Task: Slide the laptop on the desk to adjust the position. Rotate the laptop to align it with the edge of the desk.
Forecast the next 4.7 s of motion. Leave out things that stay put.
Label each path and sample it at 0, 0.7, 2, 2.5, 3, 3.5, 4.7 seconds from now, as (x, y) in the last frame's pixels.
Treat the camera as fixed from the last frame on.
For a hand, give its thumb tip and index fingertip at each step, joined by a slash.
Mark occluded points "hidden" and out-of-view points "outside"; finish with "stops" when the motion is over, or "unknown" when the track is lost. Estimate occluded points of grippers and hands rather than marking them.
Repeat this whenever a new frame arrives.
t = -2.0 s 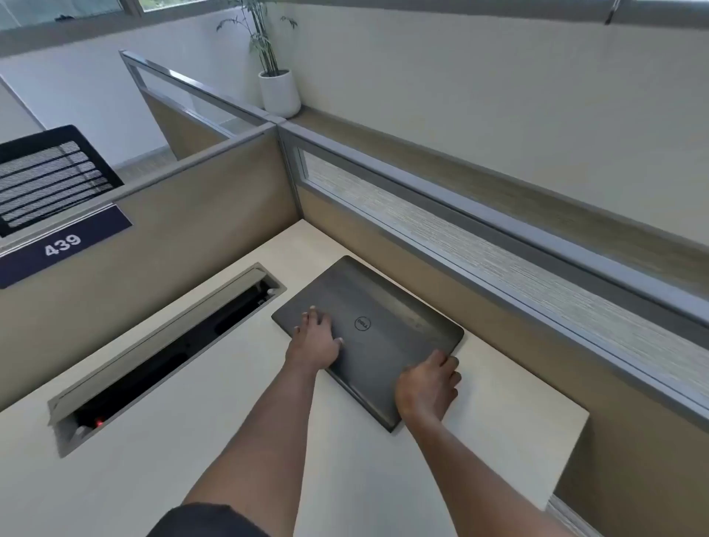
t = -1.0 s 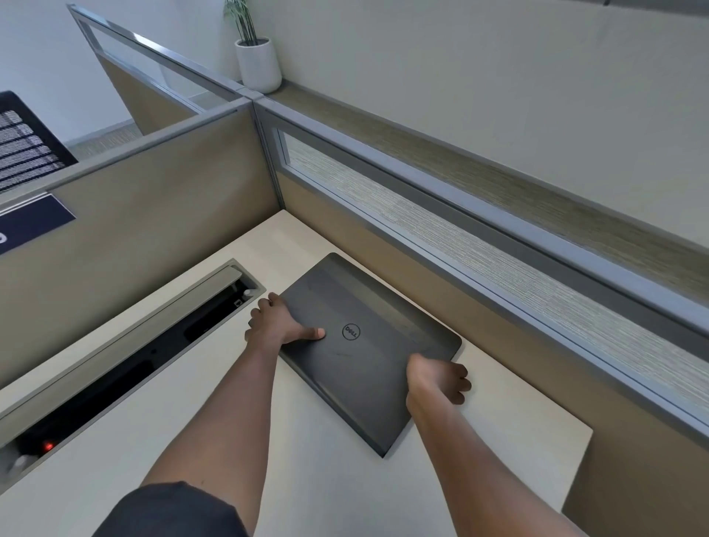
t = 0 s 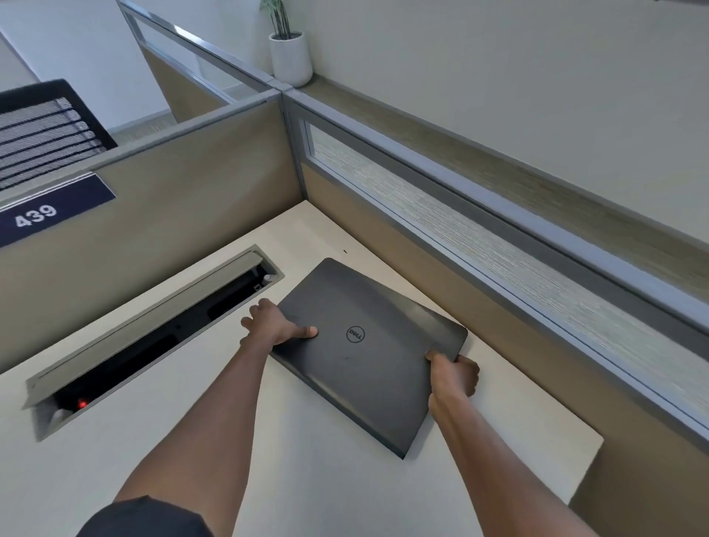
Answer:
dark gray Dell laptop: (356, 334) (280, 383) (169, 455) (167, 455) (162, 460) (153, 470) (169, 454)
left hand: (317, 332)/(262, 310) (223, 430)/(163, 450) outside outside outside outside (186, 505)/(194, 528)
right hand: (427, 355)/(437, 361) (352, 346)/(360, 331) (241, 373)/(242, 362) (245, 386)/(248, 360) (267, 482)/(258, 398) (214, 431)/(225, 375) (158, 430)/(160, 384)

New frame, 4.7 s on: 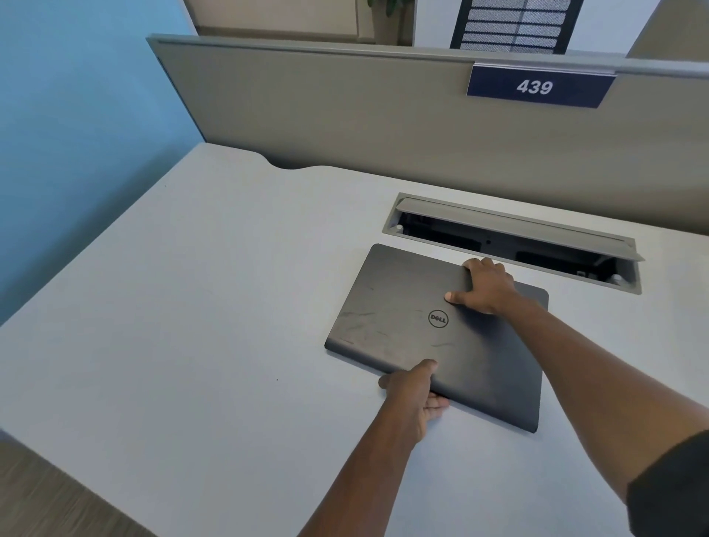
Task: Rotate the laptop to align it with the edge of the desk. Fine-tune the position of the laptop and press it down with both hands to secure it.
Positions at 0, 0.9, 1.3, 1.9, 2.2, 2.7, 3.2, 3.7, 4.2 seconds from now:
dark gray Dell laptop: (439, 319) (453, 327) (451, 330) (459, 330) (456, 321) (468, 318) stops
left hand: (438, 363)/(418, 377) (411, 352)/(382, 344) (396, 325)/(385, 307) (426, 289)/(438, 275) (436, 274)/(450, 273) (463, 275)/(477, 270) (479, 289)/(481, 265) (447, 357)/(441, 317) (391, 372)/(379, 338)
right hand: (445, 298)/(466, 271) (483, 317)/(526, 314) (496, 351)/(512, 367) (492, 400)/(493, 426) (473, 394)/(463, 413) (471, 391)/(456, 402) (469, 391)/(456, 402) (473, 393)/(458, 399) (535, 419)/(590, 406)

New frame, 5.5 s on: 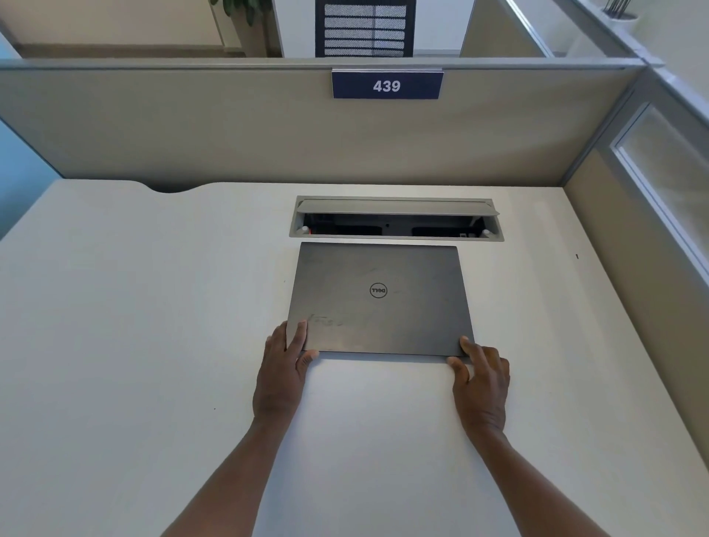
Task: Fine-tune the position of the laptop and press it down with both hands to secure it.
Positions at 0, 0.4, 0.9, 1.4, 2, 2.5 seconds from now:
left hand: (310, 351)/(301, 323) (312, 352)/(300, 324) (312, 353)/(299, 326) (322, 355)/(301, 324) (383, 344)/(363, 307) (383, 346)/(363, 308)
right hand: (455, 364)/(463, 345) (456, 364)/(461, 344) (456, 363)/(463, 344) (450, 366)/(463, 341) (391, 339)/(404, 308) (394, 339)/(404, 309)

